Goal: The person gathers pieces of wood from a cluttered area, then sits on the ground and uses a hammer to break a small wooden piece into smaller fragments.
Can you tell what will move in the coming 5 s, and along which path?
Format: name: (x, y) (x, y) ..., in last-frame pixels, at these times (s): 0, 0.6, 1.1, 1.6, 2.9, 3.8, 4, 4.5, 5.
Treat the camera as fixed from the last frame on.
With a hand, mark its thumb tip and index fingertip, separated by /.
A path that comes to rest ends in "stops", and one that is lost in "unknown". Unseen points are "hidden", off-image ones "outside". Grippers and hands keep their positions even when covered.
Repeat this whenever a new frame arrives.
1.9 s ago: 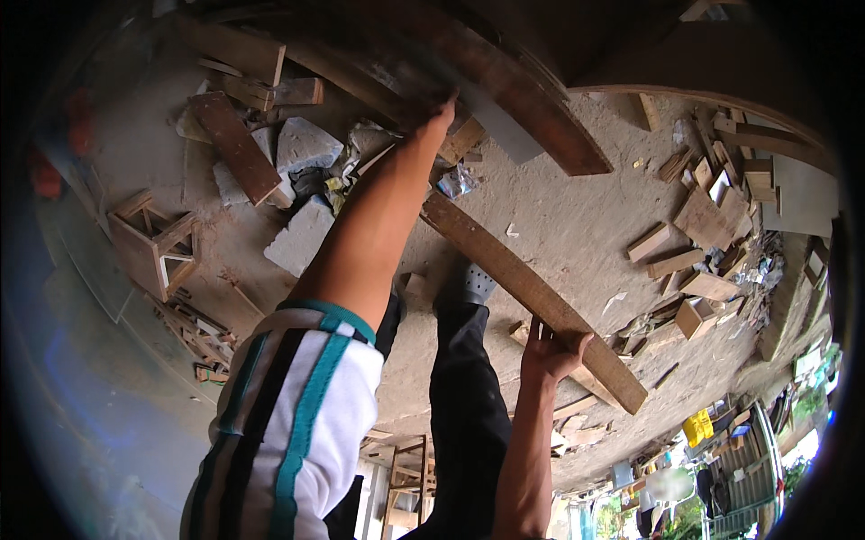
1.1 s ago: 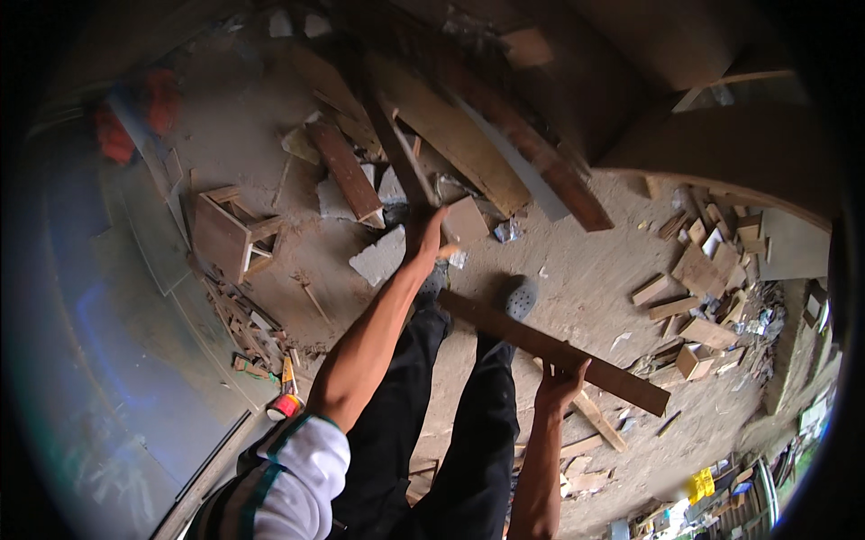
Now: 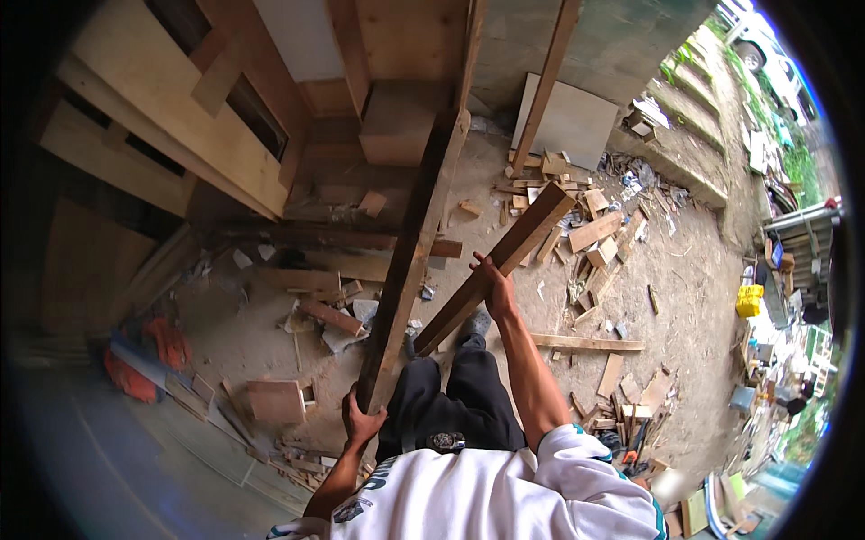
shorter light brown wooden plank: (493, 267) (551, 262) (608, 342) (636, 339) (668, 238) (613, 214) (605, 219) (590, 226) (595, 215)
longer dark weathered wooden beam: (412, 256) (491, 254) (566, 301) (599, 296) (609, 234) (562, 262) (549, 261) (523, 264) (524, 253)
left hand: (383, 407)/(357, 383) (392, 374)/(380, 341) (455, 340)/(467, 296) (654, 351)/(662, 288) (683, 212)/(681, 213) (621, 197)/(618, 208) (603, 181)/(605, 195) (592, 191)/(587, 203) (603, 196)/(599, 207)
right hand: (488, 259)/(482, 256) (558, 255)/(527, 239) (613, 330)/(602, 311) (612, 323)/(617, 313) (620, 296)/(643, 295) (607, 271)/(630, 264) (602, 277)/(626, 269) (582, 280)/(603, 277) (591, 255)/(590, 274)

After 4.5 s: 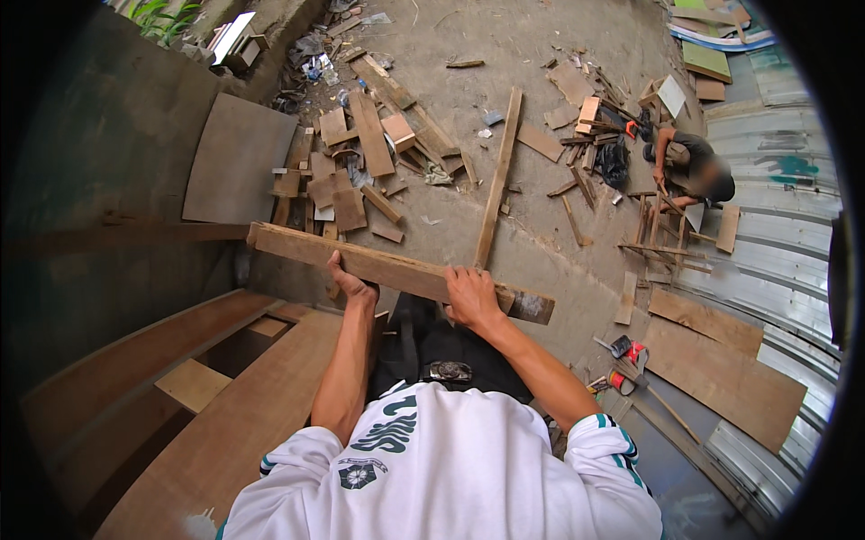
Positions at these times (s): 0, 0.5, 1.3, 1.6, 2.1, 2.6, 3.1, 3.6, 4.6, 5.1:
shorter light brown wooden plank: (381, 269) (365, 256) (487, 110) (537, 17) outside outside outside outside outside hidden
longer dark weathered wooden beam: (403, 263) (387, 251) (499, 121) (546, 30) outside outside outside outside outside outside
left hand: (334, 252)/(348, 243) (342, 247)/(354, 237) (435, 115)/(458, 118) (480, 25)/(493, 39) outside outside outside outside outside outside
right hand: (449, 304)/(450, 273) (422, 303)/(439, 269) (478, 196)/(515, 163) (517, 97)/(544, 81) (564, 18)/(590, 19) outside outside outside outside outside

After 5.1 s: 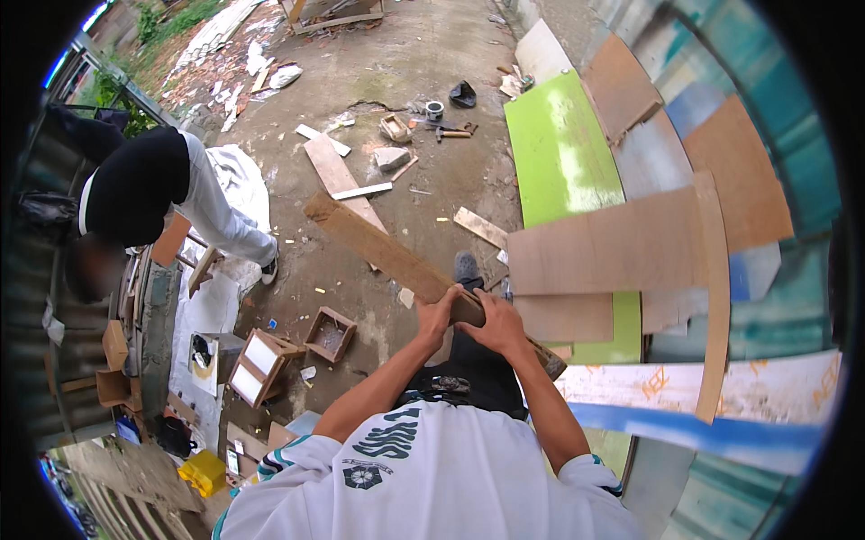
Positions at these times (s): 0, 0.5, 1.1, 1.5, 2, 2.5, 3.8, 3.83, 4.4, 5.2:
shorter light brown wooden plank: (416, 275) (411, 154) (415, 89) (426, 102) (490, 115) (490, 125) stops
longer dark weathered wooden beam: (439, 283) (435, 139) (432, 85) (438, 107) (484, 124) (485, 134) (458, 115) stops
small open wooden box: (395, 128) (395, 128) (395, 128) (395, 128) (395, 128) (391, 134) (428, 111) (430, 111) (435, 117) (438, 105)
left hand: (459, 289)/(436, 288) (413, 150)/(409, 175) (429, 85)/(424, 105) (429, 111)/(419, 128) (401, 137)/(387, 146) (390, 128)/(381, 135) (424, 107)/(422, 109) (425, 106)/(424, 109) (420, 104)/(420, 107) (438, 113)/(428, 103)
right hand: (459, 327)/(479, 289) (468, 175)/(461, 144) (464, 108)/(465, 96) (464, 119)/(471, 111) (482, 130)/(501, 130) (485, 145)/(502, 142) (431, 115)/(435, 113) (433, 115)/(437, 113) (439, 118)/(440, 120) (442, 104)/(446, 108)

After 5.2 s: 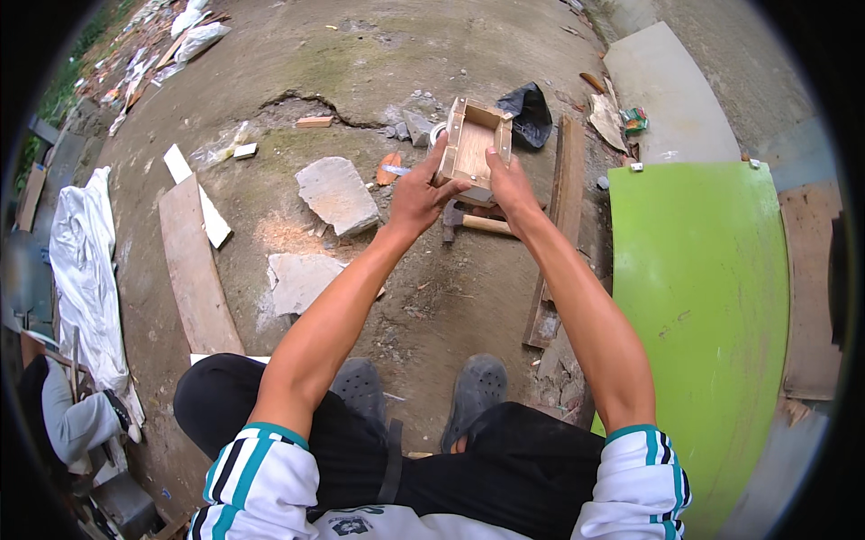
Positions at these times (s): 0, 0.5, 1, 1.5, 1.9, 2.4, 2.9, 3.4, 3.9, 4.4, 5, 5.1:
small open wooden box: (474, 150) (417, 141) (279, 211) (259, 192) (211, 187) (251, 187) stops
claw hammer with wooden handle: (477, 223) (477, 223) (477, 223) (476, 224) (449, 221) (485, 225) stops
flat oblong concrete slab: (338, 194) (338, 194) (338, 194) (338, 194) (338, 194) (338, 194) (334, 188) (357, 185) (368, 176) (368, 176) (375, 160) (374, 159)
triangular concrete chunk: (305, 282) (305, 282) (305, 282) (305, 282) (305, 282) (318, 279) (314, 274) (314, 271) (310, 253) (301, 224) (308, 196) (307, 196)
left hand: (470, 184)/(442, 135) (379, 163)/(395, 178) (274, 227)/(286, 230) (249, 201)/(248, 204) (202, 207)/(192, 213) (295, 257)/(250, 271) (317, 256)/(272, 310) (326, 260)/(267, 293) (328, 252)/(268, 247) (323, 233)/(271, 204) (337, 205)/(287, 180) (337, 205)/(288, 179)
right hand: (489, 149)/(492, 158) (427, 143)/(437, 138) (333, 211)/(343, 195) (445, 229)/(453, 218) (435, 228)/(442, 218) (417, 225)/(427, 208) (332, 233)/(356, 175) (367, 225)/(380, 170) (390, 209)/(399, 160) (388, 210)/(402, 170) (389, 197)/(406, 151) (387, 196)/(407, 151)

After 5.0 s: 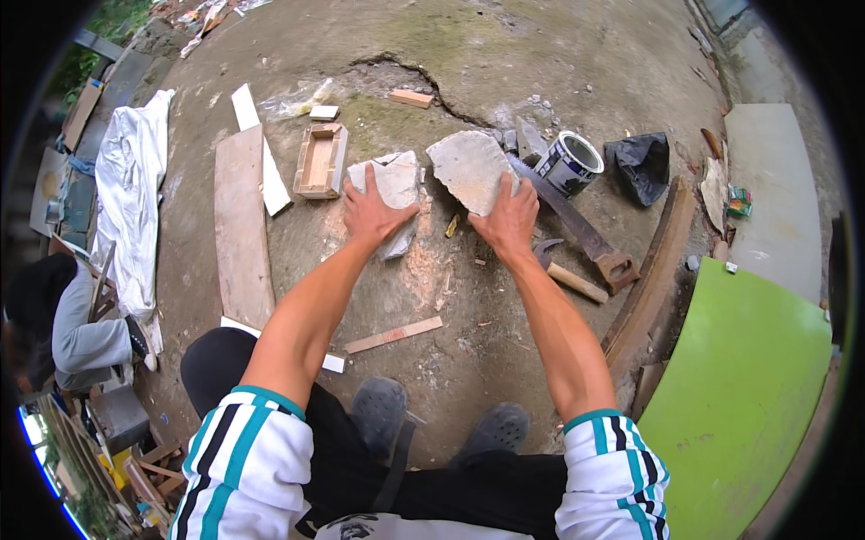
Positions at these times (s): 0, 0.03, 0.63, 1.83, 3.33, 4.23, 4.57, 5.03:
shorter light brown wooden plank: (658, 270) (658, 270) (658, 270) (658, 270) (647, 303) (706, 310) (694, 325) (544, 241)
flat oblong concrete slab: (472, 170) (471, 169) (475, 167) (476, 161) (527, 194) stops
triangular concrete chunk: (387, 197) (384, 196) (377, 179) (396, 192) (396, 204) stops
open black and white paint can: (569, 163) (569, 163) (570, 176) (600, 128) stops
left hand: (416, 209)/(365, 164) (417, 209)/(366, 164) (421, 211)/(373, 166) (416, 198)/(396, 160) (463, 288)/(443, 280) (544, 297)/(534, 283) (616, 265)/(600, 258) (552, 180)/(539, 185)
right hand: (476, 216)/(510, 172) (475, 214)/(511, 172) (552, 195)/(576, 178) (461, 207)/(505, 161) (595, 356)/(636, 358) (705, 345)/(705, 356) (715, 379)/(688, 389) (639, 350)/(602, 354)

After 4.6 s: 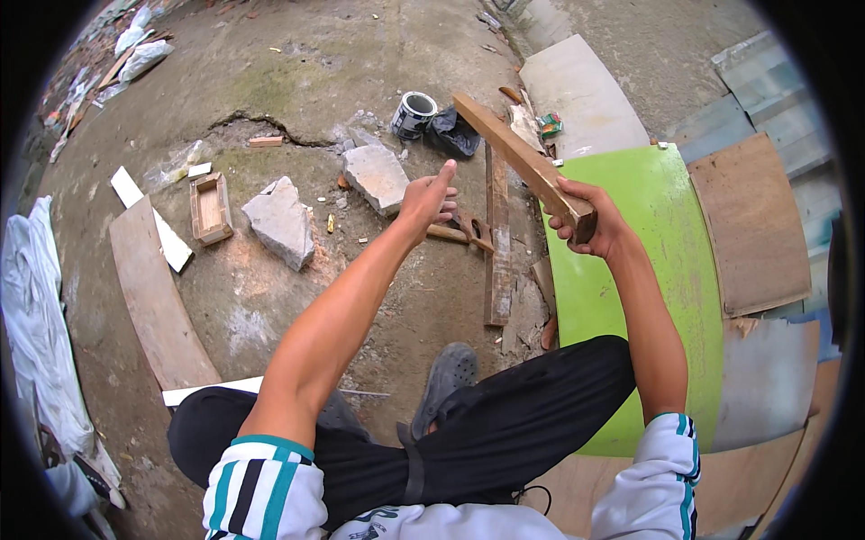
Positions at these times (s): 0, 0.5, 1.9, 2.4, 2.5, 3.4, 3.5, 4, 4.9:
shorter light brown wooden plank: (520, 159) (403, 163) (334, 266) (324, 269) (323, 270) (313, 274) stops
claw hammer with wooden handle: (450, 234) (450, 234) (450, 234) (429, 231) (428, 233) (461, 243) (462, 255) (452, 265) (441, 214)
left hand: (455, 164)/(446, 180) (393, 133)/(384, 150) (337, 266)/(312, 275) (390, 270)/(372, 251) (381, 274)/(366, 255) (384, 278)/(375, 258) (385, 279)/(377, 260) stops
right hand: (559, 180)/(552, 206) (489, 174)/(476, 212) (408, 254)/(407, 243) (435, 239)/(435, 226) (433, 245)/(434, 232) (459, 254)/(467, 251) (461, 266)/(470, 262) (437, 272)/(448, 272) (436, 229)/(446, 228)

